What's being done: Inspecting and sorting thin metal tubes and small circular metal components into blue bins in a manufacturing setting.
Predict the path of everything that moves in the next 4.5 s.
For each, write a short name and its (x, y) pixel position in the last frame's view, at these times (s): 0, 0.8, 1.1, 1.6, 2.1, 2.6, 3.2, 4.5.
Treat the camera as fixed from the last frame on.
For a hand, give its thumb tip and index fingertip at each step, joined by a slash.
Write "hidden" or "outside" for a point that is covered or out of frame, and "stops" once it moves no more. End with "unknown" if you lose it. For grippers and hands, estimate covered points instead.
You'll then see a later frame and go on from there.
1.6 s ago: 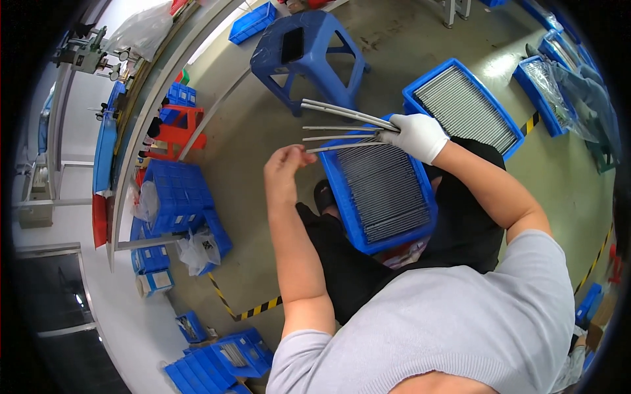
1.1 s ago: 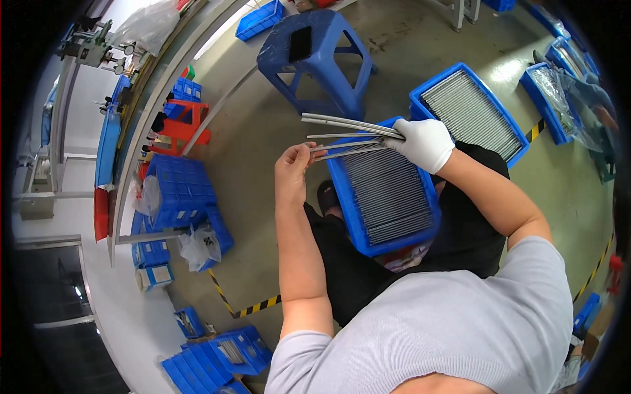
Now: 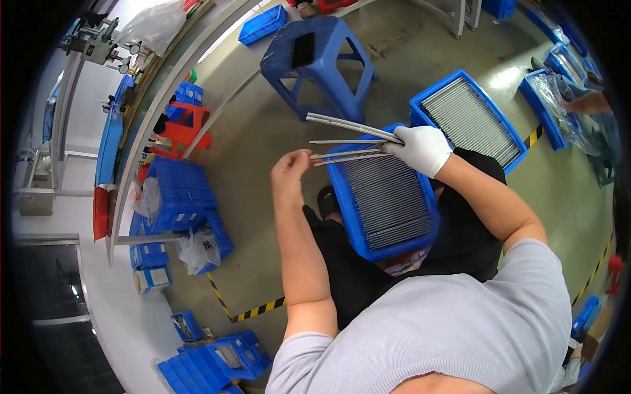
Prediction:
bunch of thin metal tubes: (366, 141) (365, 151) (365, 155) (369, 151) (362, 169) (359, 173) (364, 174) (362, 180)
small round metal ring gauge: (309, 158) (313, 157) (324, 159) (297, 155) (307, 152) (314, 162) (293, 157) (316, 167)
left hand: (300, 152)/(304, 151) (310, 150)/(315, 152) (323, 154)/(325, 152) (288, 150)/(293, 149) (301, 150)/(310, 146) (320, 165)/(321, 153) (294, 157)/(299, 151) (324, 174)/(322, 158)
right hand: (387, 147)/(405, 145) (387, 155)/(403, 151) (386, 159)/(402, 155) (386, 149)/(393, 161) (382, 169)/(389, 182) (379, 172)/(389, 190) (381, 173)/(390, 186) (379, 178)/(391, 192)

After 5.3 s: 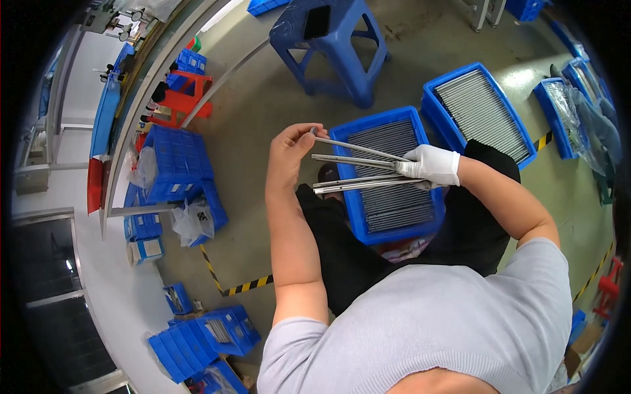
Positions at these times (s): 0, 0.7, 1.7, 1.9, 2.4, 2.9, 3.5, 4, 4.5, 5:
bunch of thin metal tubes: (371, 166) (371, 167) (371, 160) (368, 162) (368, 160) (365, 162) (366, 165) (371, 116) (357, 111) (365, 162)
small round metal ring gauge: (314, 132) (325, 140) (309, 141) (307, 142) (306, 144) (317, 147) (322, 150) (352, 143) hidden hidden
left hand: (314, 132)/(318, 125) (331, 144)/(334, 133) (315, 147)/(317, 130) (313, 150)/(313, 131) (312, 153)/(310, 132) (326, 159)/(326, 137) (328, 158)/(329, 142) (345, 136)/(353, 133) (366, 131)/(360, 141) (369, 160)/(369, 159)
right hand: (391, 168)/(404, 183) (388, 169)/(403, 179) (392, 159)/(401, 180) (391, 159)/(402, 182) (390, 162)/(404, 180) (388, 163)/(403, 181) (387, 165)/(401, 182) (389, 140)/(396, 153) (380, 169)/(382, 154) (398, 163)/(401, 157)

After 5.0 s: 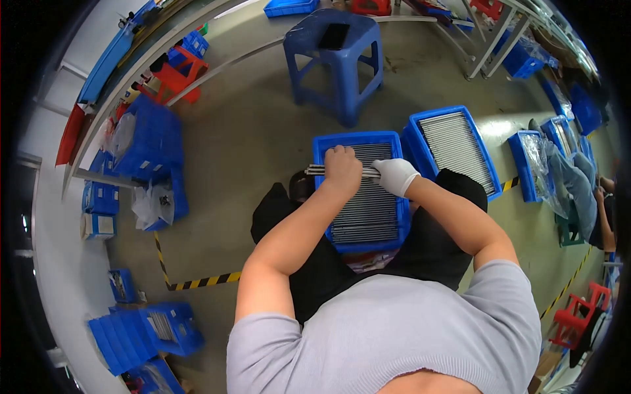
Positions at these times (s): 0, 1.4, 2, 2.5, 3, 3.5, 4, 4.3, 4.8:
bunch of thin metal tubes: (345, 171) (371, 131) (373, 132) (374, 132) (371, 134) (367, 137) (369, 139) (369, 139) (364, 145)
small round metal ring gauge: hidden (317, 124) (322, 129) (326, 136) (318, 128) (327, 133) (326, 133) (314, 131) (314, 133)
left hand: (350, 170)/(350, 169) (314, 116)/(324, 123) (321, 122)/(327, 124) (327, 133)/(329, 131) (313, 120)/(317, 124) (326, 130)/(327, 129) (326, 129)/(329, 129) (307, 123)/(311, 125) (315, 126)/(319, 131)
right hand: (376, 177)/(380, 173) (389, 150)/(396, 154) (390, 149)/(398, 153) (392, 147)/(401, 149) (391, 149)/(402, 151) (390, 151)/(401, 151) (388, 152)/(399, 157) (389, 152)/(398, 158) (383, 155)/(392, 163)

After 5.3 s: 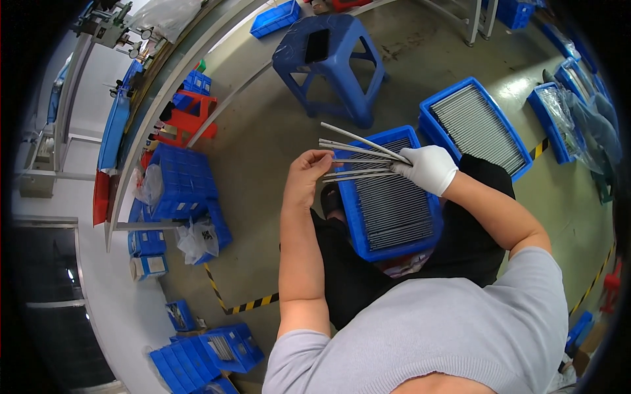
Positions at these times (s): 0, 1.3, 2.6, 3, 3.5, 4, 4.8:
bunch of thin metal tubes: (373, 161) (371, 179) (372, 184) (372, 183) (371, 194) stops
small round metal ring gauge: (330, 160) (320, 161) stops
left hand: (330, 156)/(332, 152) (323, 164)/(324, 153) (328, 166)/(329, 154) (323, 161)/(326, 155) (315, 151)/(323, 151) (325, 162)/(329, 151) (321, 160)/(325, 158)
right hand: (394, 167)/(406, 167) (387, 183)/(397, 194) (385, 183)/(397, 201) (384, 186)/(395, 198) (384, 192)/(400, 209) (389, 194)/(406, 213) (382, 200)/(401, 209)

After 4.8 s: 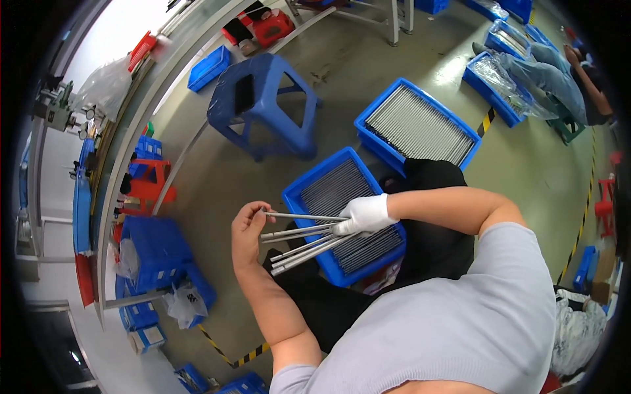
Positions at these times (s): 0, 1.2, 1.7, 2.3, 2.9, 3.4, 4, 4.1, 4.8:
bunch of thin metal tubes: (320, 232) (348, 174) (395, 141) (394, 116) (401, 118) (401, 119) (404, 122) (404, 122) hidden
small round metal ring gauge: (263, 212) (291, 171) (271, 189) (271, 193) (276, 192) (275, 193) (275, 193) (275, 193) (263, 194)
left hand: (264, 211)/(268, 207) (270, 169)/(286, 164) (257, 184)/(272, 182) (258, 189)/(274, 188) (262, 188)/(280, 187) (262, 188)/(281, 186) (262, 188)/(280, 188) (262, 188)/(279, 188) (251, 189)/(267, 188)
right hand: (330, 232)/(353, 234) (330, 198)/(328, 181) (381, 153)/(379, 150) (393, 126)/(393, 126) (401, 128)/(397, 121) (402, 127)/(402, 126) (398, 131)/(402, 125) (399, 131)/(402, 125) (361, 120)/(360, 117)

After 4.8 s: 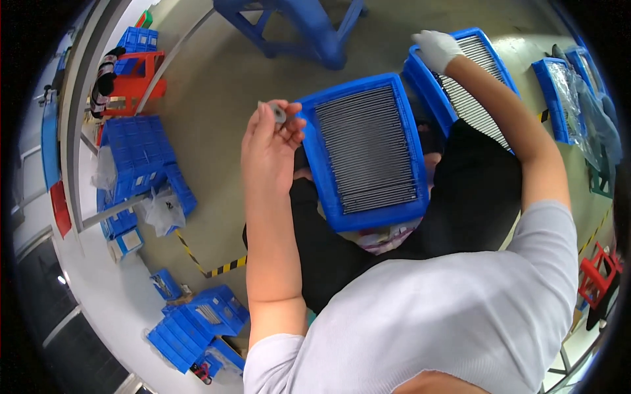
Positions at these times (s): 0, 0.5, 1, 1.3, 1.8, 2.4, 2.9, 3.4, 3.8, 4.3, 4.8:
small round metal ring gauge: (277, 114) (255, 125) (243, 137) (248, 136) (251, 138) (257, 130) (258, 128) (259, 127) (258, 124) (261, 112) hidden
bunch of thin metal tubes: hidden (356, 103) (356, 103) (360, 101) (356, 107) (357, 113) (361, 128) (362, 129) (362, 131) (390, 118) (409, 124)
left hand: (260, 104)/(284, 104) (235, 119)/(262, 115) (221, 133)/(250, 124) (226, 129)/(257, 124) (230, 132)/(260, 126) (237, 125)/(265, 121) unknown
right hand: (423, 50)/(422, 46) (378, 112)/(376, 106) (343, 122)/(338, 117) (332, 120)/(332, 115) (337, 129)/(331, 122) (373, 112)/(365, 103) (368, 126)/(368, 121) (370, 128)/(372, 127) (374, 128)/(374, 127) (385, 125)/(389, 124) (420, 133)/(422, 129)

